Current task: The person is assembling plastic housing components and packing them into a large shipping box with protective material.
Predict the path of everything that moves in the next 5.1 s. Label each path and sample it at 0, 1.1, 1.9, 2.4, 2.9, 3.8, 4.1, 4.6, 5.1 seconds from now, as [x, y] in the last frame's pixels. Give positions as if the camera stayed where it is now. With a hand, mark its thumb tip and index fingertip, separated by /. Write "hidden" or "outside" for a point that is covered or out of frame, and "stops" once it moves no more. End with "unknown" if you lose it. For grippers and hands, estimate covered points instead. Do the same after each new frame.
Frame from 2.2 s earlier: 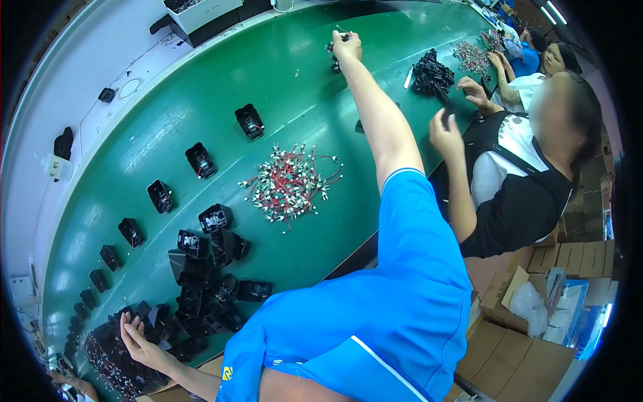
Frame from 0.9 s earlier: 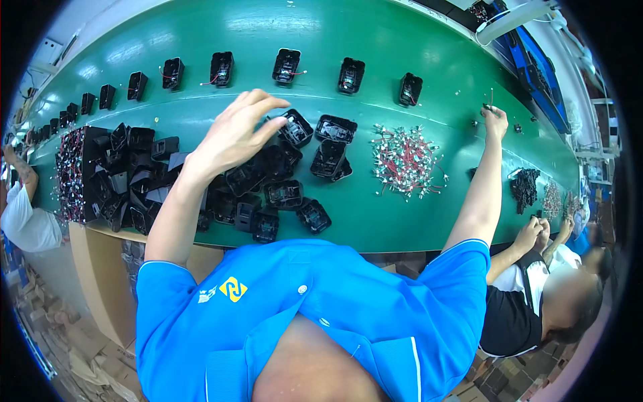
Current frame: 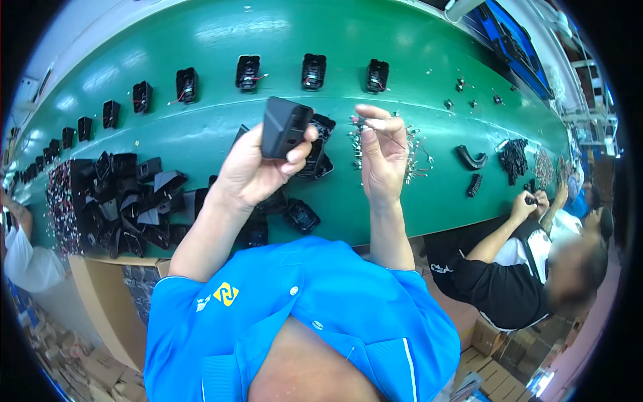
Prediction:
black plastic housing: [286, 128] [294, 124] [316, 121] [418, 82] [404, 80] stops
black plastic housing: hidden [245, 145] [245, 145] [245, 145] [248, 144] [256, 126] [292, 124] [293, 125] [295, 114]
small switch with red wires: [360, 123] [301, 143] hidden hidden hidden hidden hidden hidden hidden
small switch with red wires: [448, 104] [448, 104] [448, 104] [448, 104] [448, 104] [443, 87] [296, 136] [285, 141] hidden
left hand: [273, 118]/[305, 110] [289, 139]/[285, 107] [311, 144]/[304, 108] [231, 148]/[233, 128] [237, 144]/[266, 138] [239, 106]/[262, 90] [262, 104]/[288, 84] [262, 112]/[280, 88] [285, 119]/[285, 92]
right hand: [367, 133]/[377, 124] [304, 154]/[304, 145] [305, 151]/[317, 136] [412, 98]/[416, 85] [448, 106]/[449, 97] [442, 88]/[444, 85] [305, 143]/[309, 132] [302, 143]/[299, 138] [297, 141]/[298, 136]

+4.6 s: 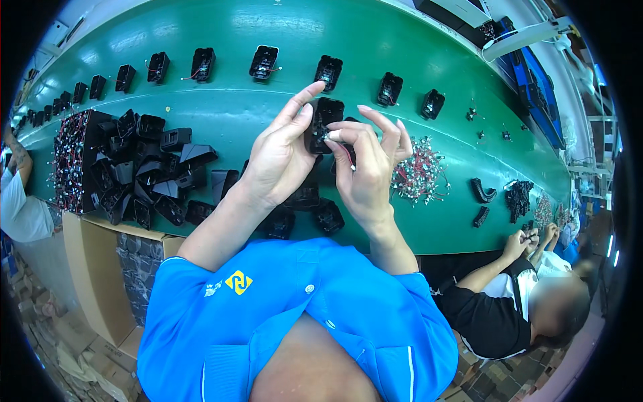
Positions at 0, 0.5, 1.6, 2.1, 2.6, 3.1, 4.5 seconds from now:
black plastic housing: [325, 125] [326, 114] [474, 121] [455, 113] stops
black plastic housing: hidden hidden hidden [308, 150] [300, 105] [275, 130] [370, 147]
left hand: [303, 106]/[322, 86] [323, 117]/[326, 92] [315, 156]/[318, 126] [301, 145]/[300, 121] [281, 96]/[304, 85] [266, 108]/[283, 81] [351, 171]/[350, 120]
right hand: [333, 143]/[332, 138] [327, 141]/[330, 136] [460, 129]/[466, 120] [483, 126]/[487, 121] [474, 132]/[476, 131] [480, 128]/[481, 129] [355, 153]/[360, 141]

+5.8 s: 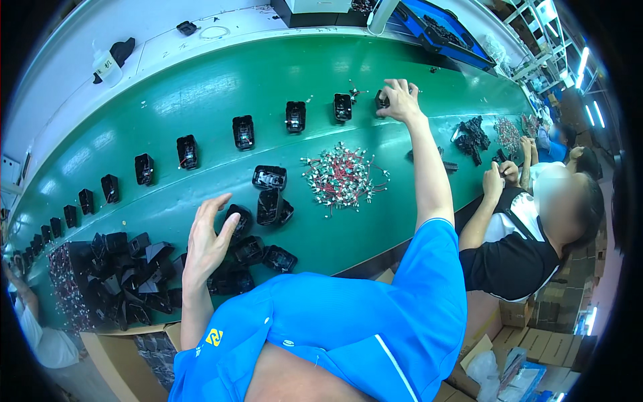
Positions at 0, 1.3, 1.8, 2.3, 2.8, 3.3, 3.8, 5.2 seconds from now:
black plastic housing: [383, 100] [359, 107] stops
black plastic housing: [239, 219] [197, 182] [207, 183] [211, 183] [213, 177] [264, 169] [402, 98] [391, 104]
black plastic housing: [269, 178] [269, 178] [269, 178] [269, 178] [269, 178] [269, 178] [269, 178] [227, 156]
small switch with red wires: hidden [229, 226] [222, 197] [222, 190] hidden hidden hidden hidden
left hand: [234, 218]/[230, 198] [191, 185]/[191, 158] [183, 185]/[188, 154] [198, 186]/[199, 158] [214, 189]/[207, 163] [253, 193]/[244, 161] [262, 168]/[266, 146] [224, 156]/[232, 144]
right hand: [385, 108]/[385, 99] [233, 226]/[232, 219] [230, 207]/[226, 201] [228, 197]/[222, 195] [231, 196]/[226, 189] [260, 184]/[260, 169] [399, 110]/[402, 100] [331, 90]/[336, 89]

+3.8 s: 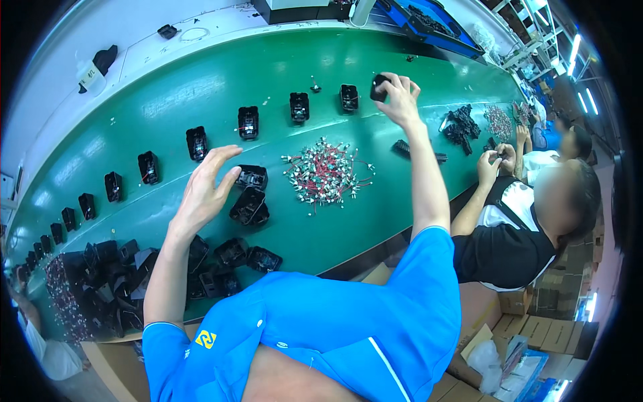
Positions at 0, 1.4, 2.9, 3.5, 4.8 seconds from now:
black plastic housing: [380, 87] [356, 98] stops
black plastic housing: [251, 178] [199, 162] [223, 172] [266, 138] [389, 95]
small switch with red wires: [362, 84] [362, 84] [362, 84] [362, 84] [357, 72]
left hand: [236, 170]/[238, 148] [198, 162]/[206, 148] [229, 191]/[206, 156] [241, 184]/[231, 154] [210, 220]/[205, 213]
right hand: [379, 100]/[381, 90] [308, 85]/[314, 84] [239, 187]/[232, 178] [273, 161]/[276, 146] [355, 78]/[357, 72]

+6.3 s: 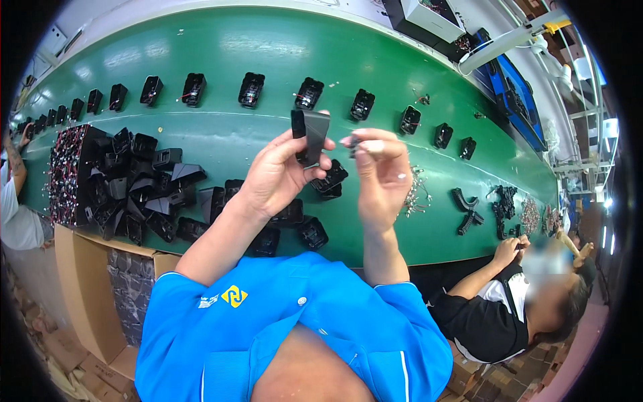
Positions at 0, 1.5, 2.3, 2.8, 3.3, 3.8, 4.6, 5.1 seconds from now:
black plastic housing: [310, 136] [360, 137] [443, 159] [423, 165] [412, 153] [485, 127] [481, 148] [482, 151]
left hand: [300, 135]/[315, 118] [341, 165]/[339, 129] [417, 176]/[423, 130] [401, 189]/[409, 144] [396, 181]/[397, 136] [368, 154]/[362, 121] [337, 174]/[336, 160] [339, 173]/[336, 160]
right hand: [355, 157]/[368, 145] [331, 164]/[344, 149] [388, 167]/[419, 139] [396, 179]/[408, 146] [383, 167]/[405, 138] [437, 122]/[454, 119] [475, 162]/[477, 151] [470, 135]/[475, 126]

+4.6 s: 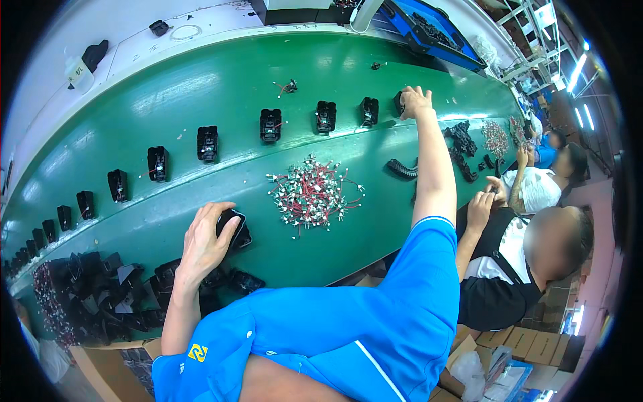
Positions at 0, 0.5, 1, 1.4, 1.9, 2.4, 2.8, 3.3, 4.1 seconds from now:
black plastic housing: [233, 227] [232, 226] [219, 220] [204, 214] [207, 222] hidden hidden hidden [214, 246]
small switch with red wires: [289, 87] [289, 87] [291, 76] [287, 70] [283, 56] [252, 162] [252, 195] [265, 210] [292, 223]
left hand: [235, 222]/[231, 207] [235, 221]/[231, 207] [223, 217]/[220, 203] [202, 203]/[202, 183] [209, 206]/[203, 186] [266, 138]/[261, 123] [267, 163]/[263, 153] [260, 188]/[263, 178] [243, 162]/[244, 154]
right hand: [408, 118]/[405, 104] [387, 93]/[390, 81] [294, 84]/[293, 75] [291, 76]/[293, 69] [293, 53]/[287, 53] [286, 127]/[282, 107] [286, 151]/[275, 143] [285, 172]/[275, 169] [296, 194]/[291, 191]

